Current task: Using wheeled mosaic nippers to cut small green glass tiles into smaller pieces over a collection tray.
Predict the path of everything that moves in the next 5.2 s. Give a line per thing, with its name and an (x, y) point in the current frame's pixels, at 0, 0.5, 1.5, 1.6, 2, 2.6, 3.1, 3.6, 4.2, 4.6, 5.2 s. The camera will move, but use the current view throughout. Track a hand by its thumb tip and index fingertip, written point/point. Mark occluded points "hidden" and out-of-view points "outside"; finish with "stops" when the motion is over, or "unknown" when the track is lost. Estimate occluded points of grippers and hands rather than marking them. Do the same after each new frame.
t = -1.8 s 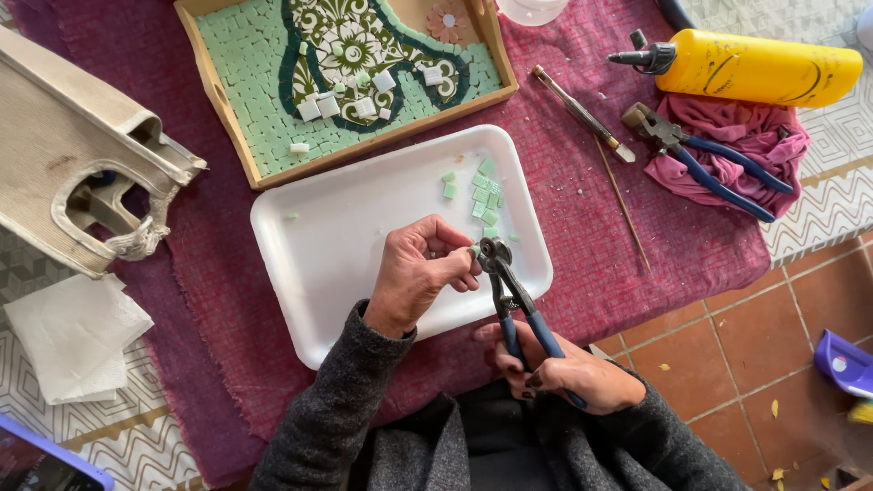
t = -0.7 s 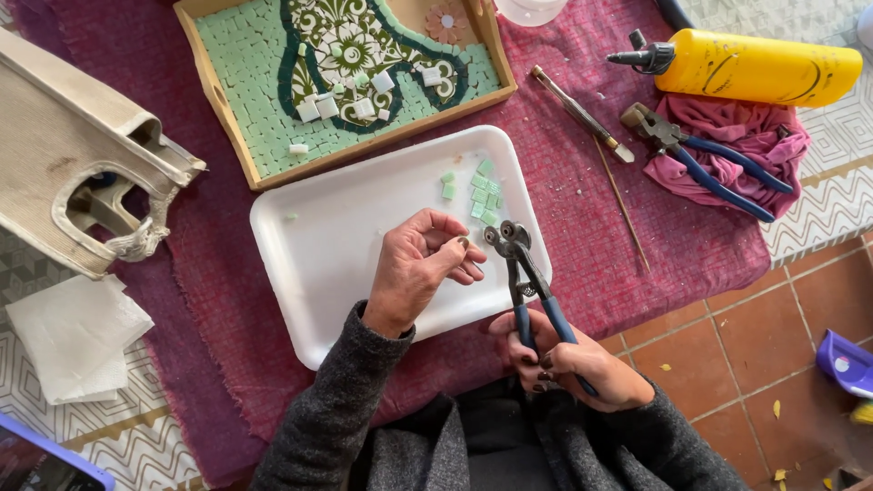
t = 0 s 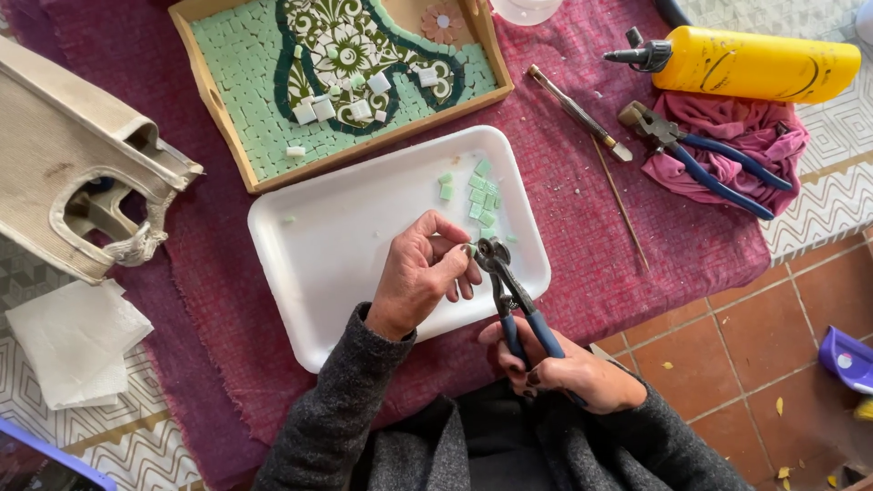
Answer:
blue-handled wheeled mosaic nippers: (514, 300) (511, 303) (512, 306) (512, 305) (514, 302) (512, 302) (511, 305) (522, 294) (535, 288) (544, 284) (521, 299)
small green glass tile: (473, 250) (469, 253) (471, 255) (470, 254) (472, 253) (471, 251) (471, 253) (471, 245) (457, 229) (466, 237) (478, 248)
left hand: (462, 258)/(463, 245) (462, 259)/(460, 252) (463, 263)/(463, 256) (461, 261)/(461, 256) (461, 260)/(463, 254) (464, 259)/(465, 252) (462, 261)/(463, 256) (466, 257)/(466, 240) (459, 237)/(455, 226) (476, 252)/(482, 242) (471, 258)/(470, 249)
right hand: (544, 379)/(487, 339) (546, 384)/(482, 339) (546, 386)/(481, 344) (546, 380)/(484, 342) (547, 382)/(479, 341) (546, 383)/(481, 334) (543, 383)/(483, 349) (549, 377)/(490, 342) (561, 373)/(506, 338) (568, 369)/(513, 330) (545, 381)/(494, 341)

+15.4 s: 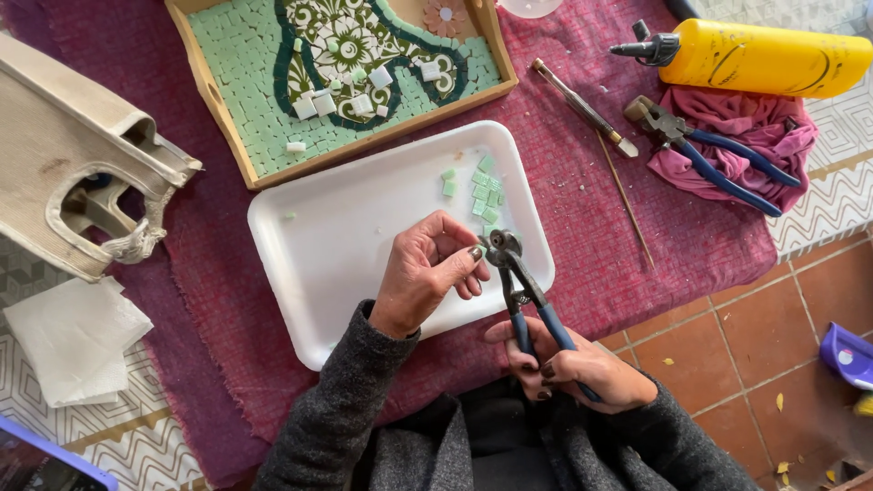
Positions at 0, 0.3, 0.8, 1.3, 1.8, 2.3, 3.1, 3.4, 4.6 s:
left hand: (472, 259)/(471, 249) (469, 248)/(483, 232) (473, 242)/(476, 233) (473, 244)/(479, 209) (473, 253)/(475, 235) (476, 257)/(474, 247) (471, 261)/(469, 253) stops

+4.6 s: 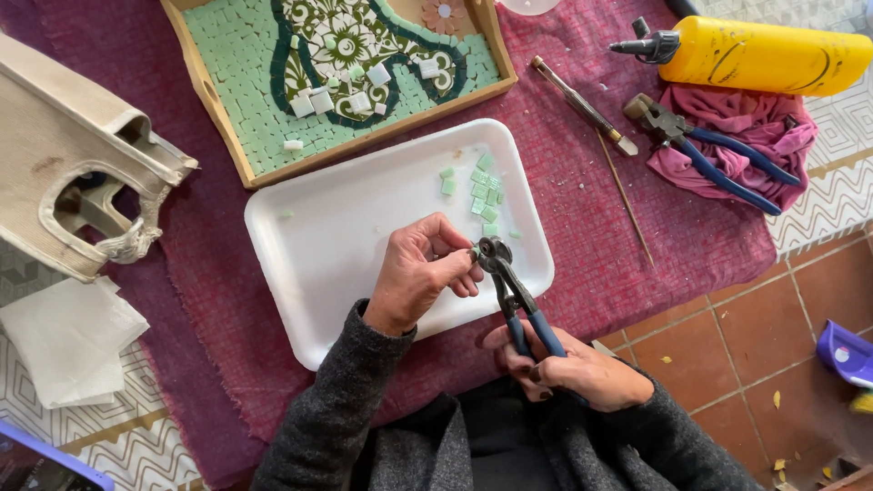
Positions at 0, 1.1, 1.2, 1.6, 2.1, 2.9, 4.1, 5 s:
blue-handled wheeled mosaic nippers: (517, 300) (535, 287) (534, 285) (534, 288) (527, 293) (519, 300) (519, 294) (533, 286)
left hand: (466, 258)/(464, 255) (472, 256)/(484, 236) (473, 260)/(480, 233) (474, 254)/(477, 236) (473, 255)/(474, 242) (469, 258)/(471, 251) (470, 256)/(473, 248) (473, 251)/(481, 226)
right hand: (545, 377)/(491, 344) (561, 368)/(507, 335) (560, 366)/(506, 333) (560, 367)/(507, 335) (555, 372)/(499, 339) (552, 380)/(493, 336) (547, 375)/(516, 357) (560, 368)/(517, 339)

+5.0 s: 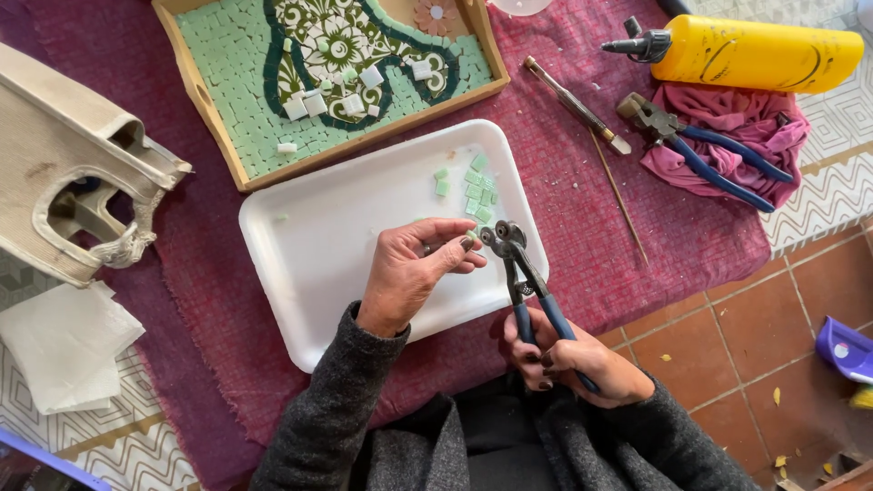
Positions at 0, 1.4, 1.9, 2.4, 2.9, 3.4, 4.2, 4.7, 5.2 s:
blue-handled wheeled mosaic nippers: (528, 285) (539, 283) (537, 284) (546, 288) (539, 288) (532, 289) (524, 293) stops
small green glass tile: (472, 237) (422, 235) (422, 227) stops
small green glass tile: (442, 185) (442, 185) (442, 185) (442, 185) (444, 188) (468, 223) (489, 238) stops
left hand: (467, 250)/(475, 226) (409, 238)/(410, 243) (403, 224)/(410, 215) (449, 201)/(424, 189) (441, 195)/(441, 173) (465, 237)/(472, 218) (487, 256)/(492, 233) (489, 260)/(488, 239) (484, 260)/(489, 240)
right hand: (555, 366)/(513, 338) (567, 370)/(520, 338) (565, 373)/(519, 341) (569, 384)/(517, 342) (564, 379)/(515, 341) (555, 373)/(510, 338) (543, 376)/(503, 346) stops

